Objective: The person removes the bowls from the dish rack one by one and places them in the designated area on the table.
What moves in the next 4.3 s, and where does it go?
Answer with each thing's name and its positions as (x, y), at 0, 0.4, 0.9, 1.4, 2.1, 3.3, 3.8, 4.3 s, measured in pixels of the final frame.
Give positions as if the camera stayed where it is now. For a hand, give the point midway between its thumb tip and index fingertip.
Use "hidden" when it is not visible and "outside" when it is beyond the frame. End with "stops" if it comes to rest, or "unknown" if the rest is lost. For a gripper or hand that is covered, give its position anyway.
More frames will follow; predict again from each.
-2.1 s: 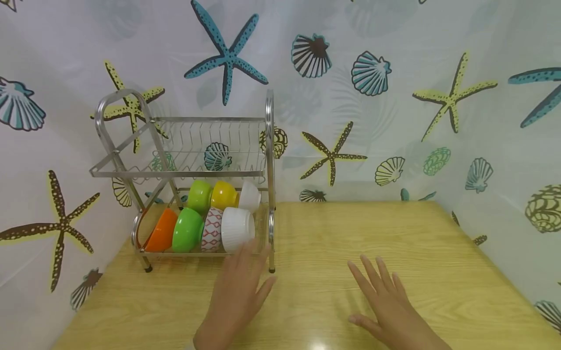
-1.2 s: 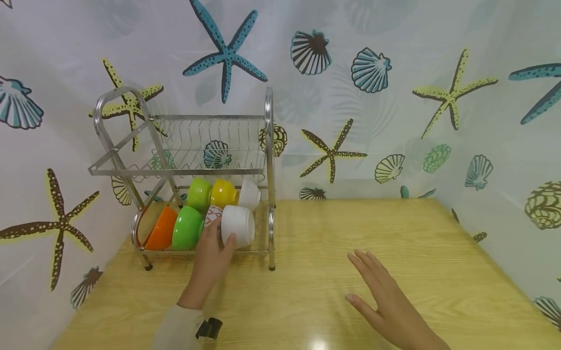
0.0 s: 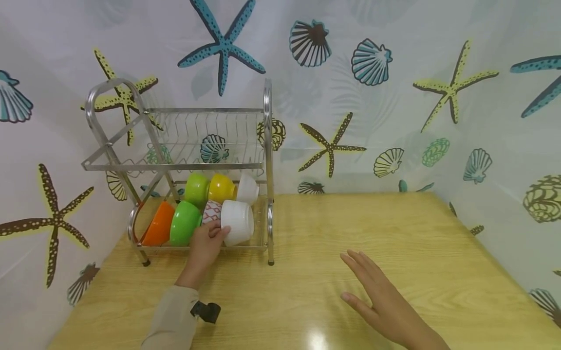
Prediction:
white ribbed bowl with dark rim: (237, 222) (237, 222) (237, 222) (236, 219) (238, 227) (266, 261) (285, 281) (302, 294)
left hand: (232, 221) (232, 221) (231, 220) (229, 217) (230, 227) (254, 269) (271, 293) (285, 308)

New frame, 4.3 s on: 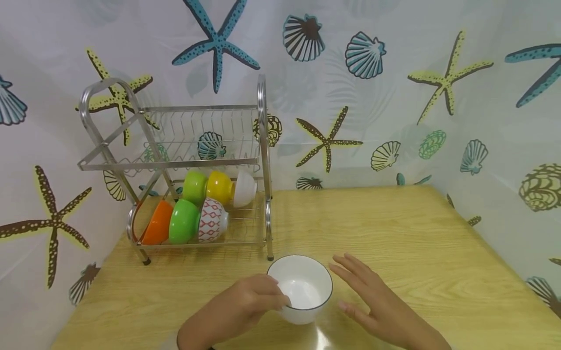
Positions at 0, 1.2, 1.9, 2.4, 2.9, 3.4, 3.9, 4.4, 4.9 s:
white ribbed bowl with dark rim: (300, 288) (315, 296) (316, 295) (315, 282) (341, 245) (349, 225) (350, 219) (346, 212) (339, 213)
left hand: (283, 302) (300, 314) (309, 328) (303, 298) (293, 278) (284, 273) (281, 277) stops
right hand: (333, 280) (334, 317) (337, 315) (337, 301) (355, 267) (358, 242) (356, 230) (349, 222) (340, 224)

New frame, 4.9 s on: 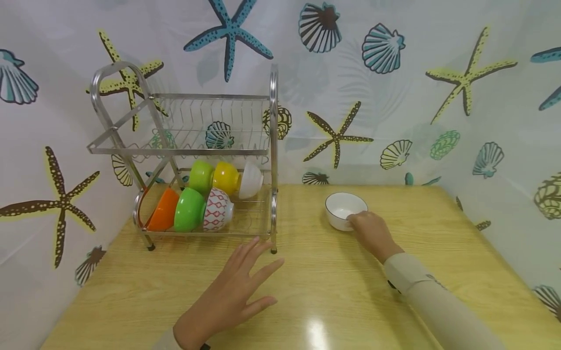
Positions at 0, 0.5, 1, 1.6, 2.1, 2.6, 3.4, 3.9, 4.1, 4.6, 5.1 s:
left hand: (282, 274) (277, 268) (271, 264) (276, 261) (275, 247) (253, 218) (234, 199) (223, 195) (221, 198) (220, 201) (218, 205)
right hand: (346, 222) (346, 223) (345, 224) (342, 221) (336, 229) (344, 239) (354, 260) (356, 269) (356, 270) stops

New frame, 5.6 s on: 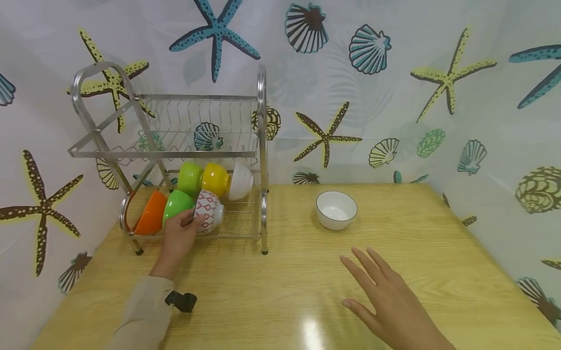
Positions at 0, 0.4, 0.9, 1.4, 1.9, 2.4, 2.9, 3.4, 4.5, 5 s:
red and blue patterned bowl: (209, 212) (208, 213) (208, 212) (209, 211) (209, 208) (209, 210) (212, 212) (216, 216) (231, 232) (245, 239)
left hand: (207, 209) (207, 209) (206, 209) (207, 209) (207, 207) (207, 208) (209, 210) (212, 216) (227, 234) (237, 245)

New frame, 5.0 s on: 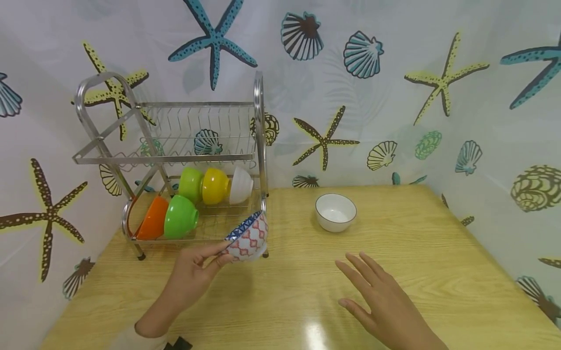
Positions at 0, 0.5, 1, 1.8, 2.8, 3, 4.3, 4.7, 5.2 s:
red and blue patterned bowl: (247, 237) (251, 244) (261, 252) (280, 267) (299, 283) (301, 286) (305, 290) (303, 290) (307, 285)
left hand: (239, 245) (244, 260) (256, 272) (270, 287) (289, 304) (290, 308) (299, 329) (297, 328) (299, 318)
right hand: (337, 275) (334, 279) (332, 277) (326, 277) (309, 302) (309, 304) (320, 317) (315, 319) (324, 307)

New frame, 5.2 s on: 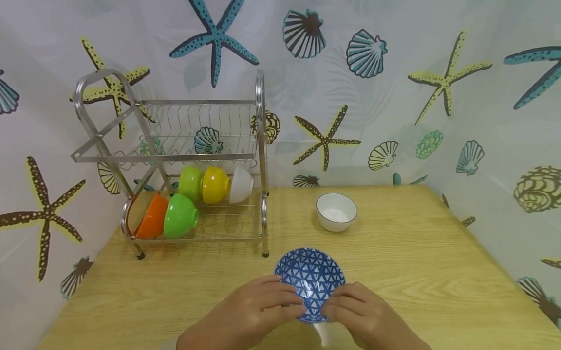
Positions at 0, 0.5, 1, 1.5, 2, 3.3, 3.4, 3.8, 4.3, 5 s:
red and blue patterned bowl: (309, 285) (331, 267) (359, 245) (378, 226) (392, 217) (385, 208) stops
left hand: (302, 319) (291, 298) (280, 280) (268, 277) (254, 271) (258, 278) (259, 279) stops
right hand: (327, 307) (344, 292) (366, 270) (380, 250) (389, 235) (381, 217) (381, 216) (381, 218) stops

